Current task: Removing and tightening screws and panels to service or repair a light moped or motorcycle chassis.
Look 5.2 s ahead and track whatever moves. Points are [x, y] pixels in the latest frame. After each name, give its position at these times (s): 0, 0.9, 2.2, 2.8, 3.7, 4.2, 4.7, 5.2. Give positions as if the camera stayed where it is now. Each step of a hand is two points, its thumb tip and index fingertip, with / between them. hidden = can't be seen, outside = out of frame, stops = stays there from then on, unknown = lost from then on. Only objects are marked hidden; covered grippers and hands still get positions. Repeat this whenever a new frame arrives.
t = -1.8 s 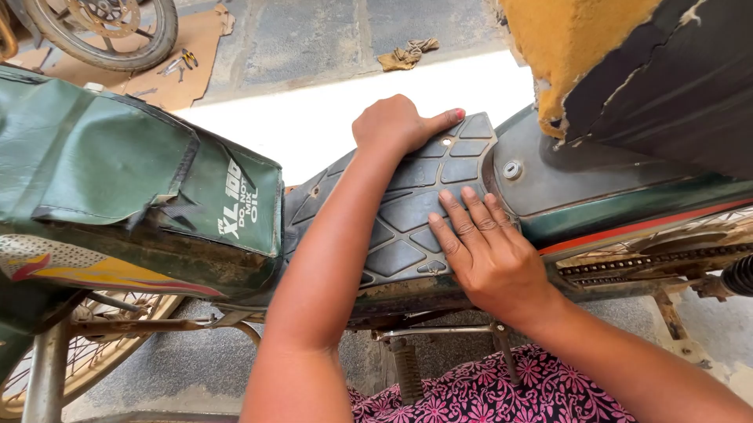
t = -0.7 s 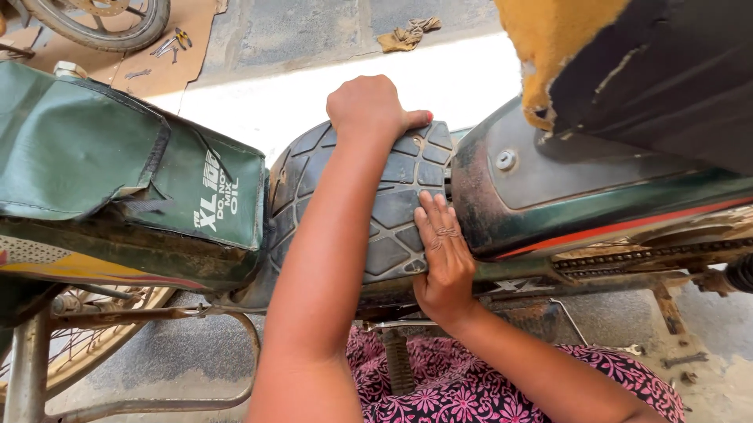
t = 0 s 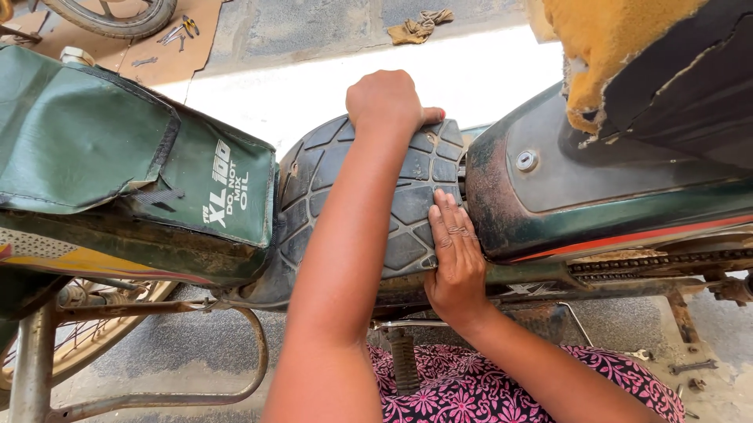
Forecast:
grey patterned rubber footboard mat: [386, 206] [388, 203] [379, 223] [359, 215] [374, 194] [364, 200] [364, 198] [359, 206]
left hand: [446, 118]/[400, 111] [449, 130]/[404, 118] [283, 345]/[278, 333] [258, 307]/[236, 296] [323, 254]/[259, 263] [321, 253]/[254, 262] [318, 254]/[253, 260] [312, 257]/[247, 263]
right hand: [445, 254]/[436, 204] [422, 258]/[403, 237] [330, 216]/[346, 170] [366, 260]/[360, 208] [363, 262]/[357, 211] [357, 264]/[352, 213] [352, 262]/[348, 214] [351, 264]/[348, 216]

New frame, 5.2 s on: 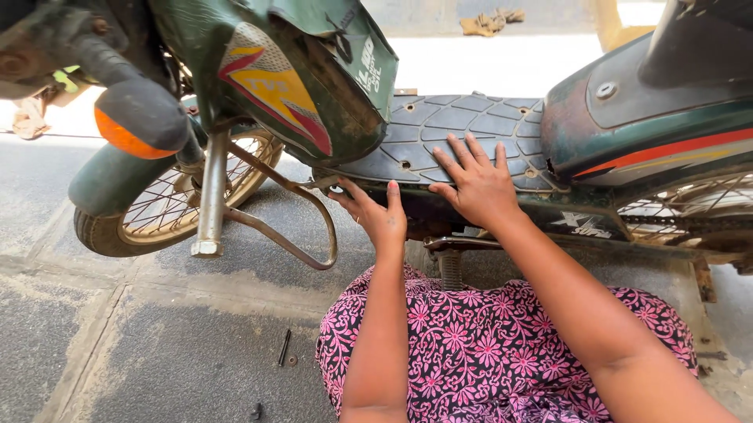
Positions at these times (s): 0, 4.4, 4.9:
grey patterned rubber footboard mat: [449, 139] [364, 108] [364, 108]
right hand: [431, 186]/[436, 147] outside [629, 422]/outside

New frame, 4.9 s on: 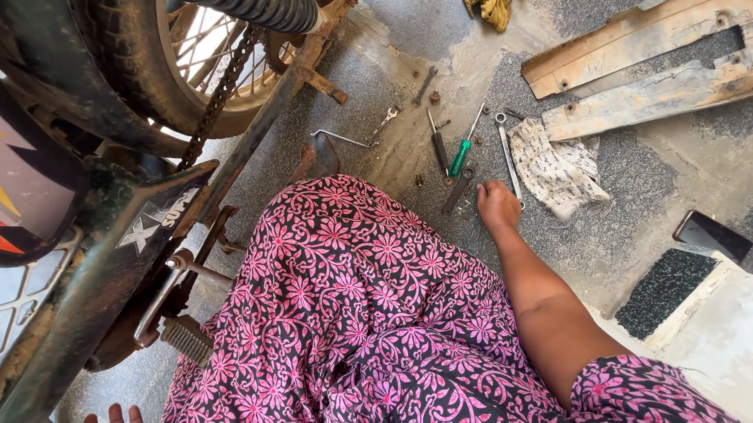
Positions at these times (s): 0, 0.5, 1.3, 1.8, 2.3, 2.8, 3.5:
green-handled screwdriver: [466, 143] [466, 143] [466, 143] [466, 143] [466, 143] [466, 143] [474, 173]
right hand: [479, 186]/[483, 188] [441, 194]/[443, 170] [441, 197]/[437, 183] [442, 205]/[438, 184] [452, 205]/[444, 189] [451, 202]/[448, 176] [470, 196]/[493, 174]

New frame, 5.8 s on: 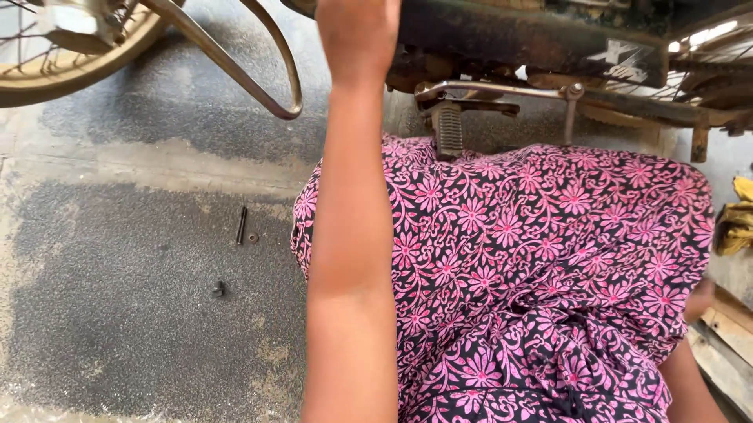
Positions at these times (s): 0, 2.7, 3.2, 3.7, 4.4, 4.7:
green-handled screwdriver: hidden outside outside outside [475, 23] [483, 47]
right hand: [736, 266]/[738, 262] [508, 2]/outside [493, 5]/outside [461, 4]/outside [465, 22]/[468, 3] [480, 39]/[485, 12]

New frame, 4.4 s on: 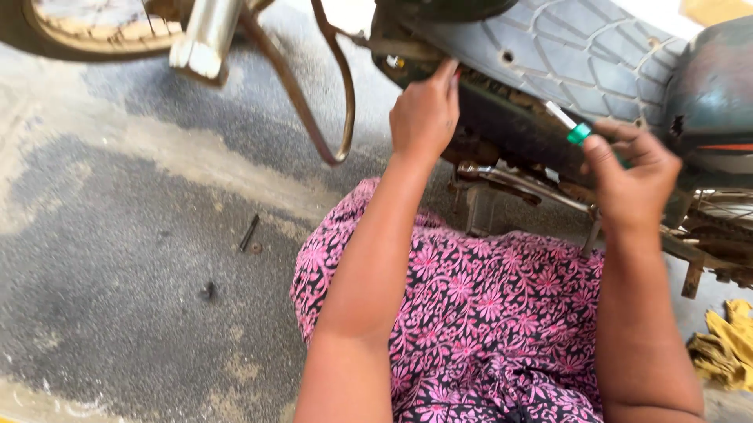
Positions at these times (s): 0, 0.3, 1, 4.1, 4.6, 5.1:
green-handled screwdriver: [578, 133] [592, 152] [611, 57] hidden outside [563, 8]
left hand: [455, 77]/[457, 61] [468, 74]/[467, 56] [480, 79]/[467, 69] [425, 0]/[428, 11] [389, 11]/[365, 34] [385, 6]/[391, 27]
right hand: [589, 140]/[597, 125] [602, 162]/[614, 141] [625, 70]/[621, 54] unknown

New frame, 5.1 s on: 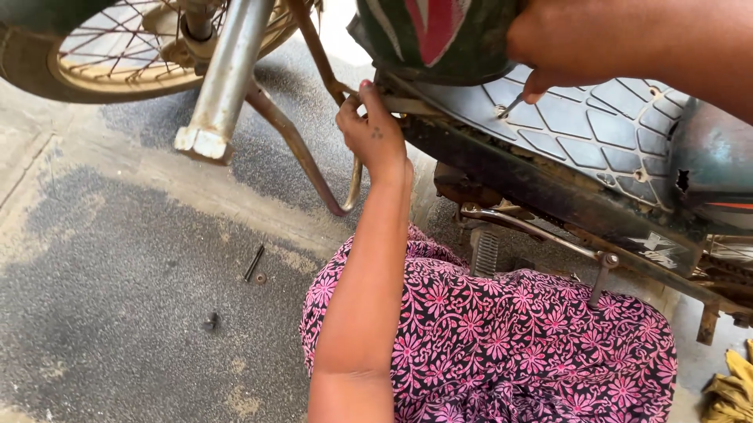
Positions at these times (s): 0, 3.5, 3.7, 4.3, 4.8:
green-handled screwdriver: [526, 93] [584, 77] [584, 85] [593, 91] [591, 73]
small metal washer: [260, 277] [250, 291] [262, 289] [527, 93] [543, 70]
left hand: [363, 80]/[372, 93] [260, 286]/[252, 293] [274, 283]/[265, 287] [497, 103]/[511, 81] [448, 77]/[383, 79]
right hand: [531, 105]/[550, 56] [585, 110]/[609, 76] [582, 112]/[603, 78] [601, 116]/[615, 82] [608, 93]/[626, 81]

